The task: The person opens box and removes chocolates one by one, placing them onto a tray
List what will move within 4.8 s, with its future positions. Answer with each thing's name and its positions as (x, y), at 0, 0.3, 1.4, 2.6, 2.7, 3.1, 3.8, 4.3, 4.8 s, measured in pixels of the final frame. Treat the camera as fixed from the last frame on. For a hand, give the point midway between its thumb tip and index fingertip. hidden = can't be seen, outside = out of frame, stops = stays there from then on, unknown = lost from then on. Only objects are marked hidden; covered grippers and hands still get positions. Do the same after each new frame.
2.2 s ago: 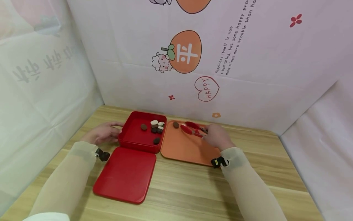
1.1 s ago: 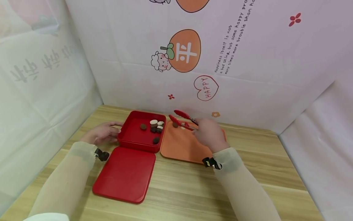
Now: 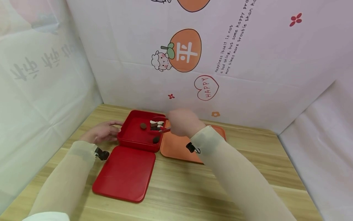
red kitchen tongs: (163, 125) (158, 124) (154, 126) (163, 124) (166, 125) (184, 128) (203, 131) (204, 130) (208, 126)
brown oval chocolate: (143, 126) (143, 126) (144, 125) (149, 119) (152, 119) (169, 121) (189, 125) stops
right hand: (175, 127) (170, 127) (164, 131) (174, 131) (177, 132) (192, 135) (212, 138) (213, 136) (215, 131)

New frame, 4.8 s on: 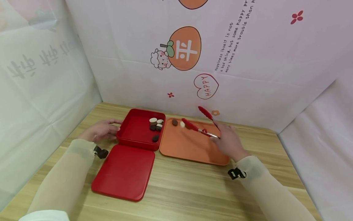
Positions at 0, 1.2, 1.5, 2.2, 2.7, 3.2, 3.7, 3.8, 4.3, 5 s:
red kitchen tongs: (207, 125) (211, 120) (212, 119) (193, 119) (179, 118) (168, 120) (160, 123) (159, 123) (158, 125) (155, 127)
right hand: (215, 130) (218, 134) (216, 134) (199, 134) (190, 131) (184, 132) (173, 134) (173, 134) (171, 133) (168, 131)

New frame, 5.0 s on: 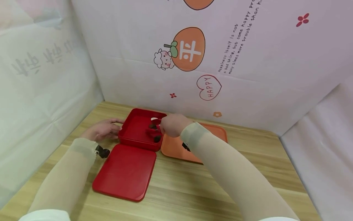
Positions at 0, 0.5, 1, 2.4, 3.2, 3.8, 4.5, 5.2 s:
red kitchen tongs: (157, 127) (157, 128) (161, 130) (192, 134) (191, 133) (182, 124) (165, 124) (161, 127)
brown rectangular chocolate: (153, 126) (154, 126) (151, 127) (180, 129) stops
right hand: (171, 131) (171, 133) (173, 138) (204, 145) (202, 145) (196, 135) (182, 133) (175, 132)

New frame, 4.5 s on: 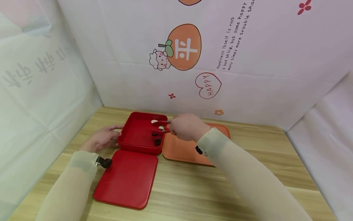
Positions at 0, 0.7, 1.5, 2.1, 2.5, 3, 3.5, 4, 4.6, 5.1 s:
red kitchen tongs: (163, 126) (159, 130) (157, 131) (157, 133) (165, 130) (190, 135) (201, 137) (197, 136) (195, 135) (192, 128)
dark triangular chocolate: (155, 133) (155, 133) (154, 133) (149, 135) (151, 129) (176, 130) (187, 132) (184, 131) stops
right hand: (181, 135) (174, 134) (172, 133) (173, 135) (181, 140) (207, 150) (216, 150) (212, 148) (209, 147) (206, 142)

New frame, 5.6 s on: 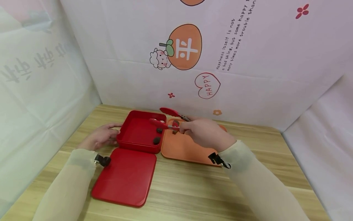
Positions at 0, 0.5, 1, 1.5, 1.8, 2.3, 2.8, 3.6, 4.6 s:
red kitchen tongs: (172, 120) (165, 125) (159, 130) (155, 135) (155, 138) (153, 138) (155, 133) (173, 122) (210, 135)
dark oval chocolate: (157, 141) (157, 141) (157, 141) (157, 141) (154, 141) (148, 140) (147, 136) (155, 120) (193, 132)
right hand: (187, 134) (180, 128) (171, 129) (164, 128) (161, 129) (162, 131) (168, 129) (190, 124) (224, 139)

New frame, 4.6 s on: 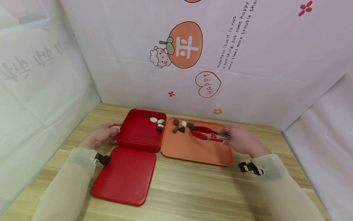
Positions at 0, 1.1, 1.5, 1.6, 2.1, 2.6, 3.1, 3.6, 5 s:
red kitchen tongs: (211, 134) (211, 129) (193, 120) (185, 119) (162, 125) (154, 133) (151, 131) (153, 135) (155, 128)
small dark chocolate: (159, 129) (159, 129) (159, 129) (159, 129) (159, 129) (159, 129) hidden hidden (151, 134)
right hand: (225, 139) (223, 134) (206, 126) (199, 124) (175, 129) (164, 129) (164, 127) (163, 128) (169, 121)

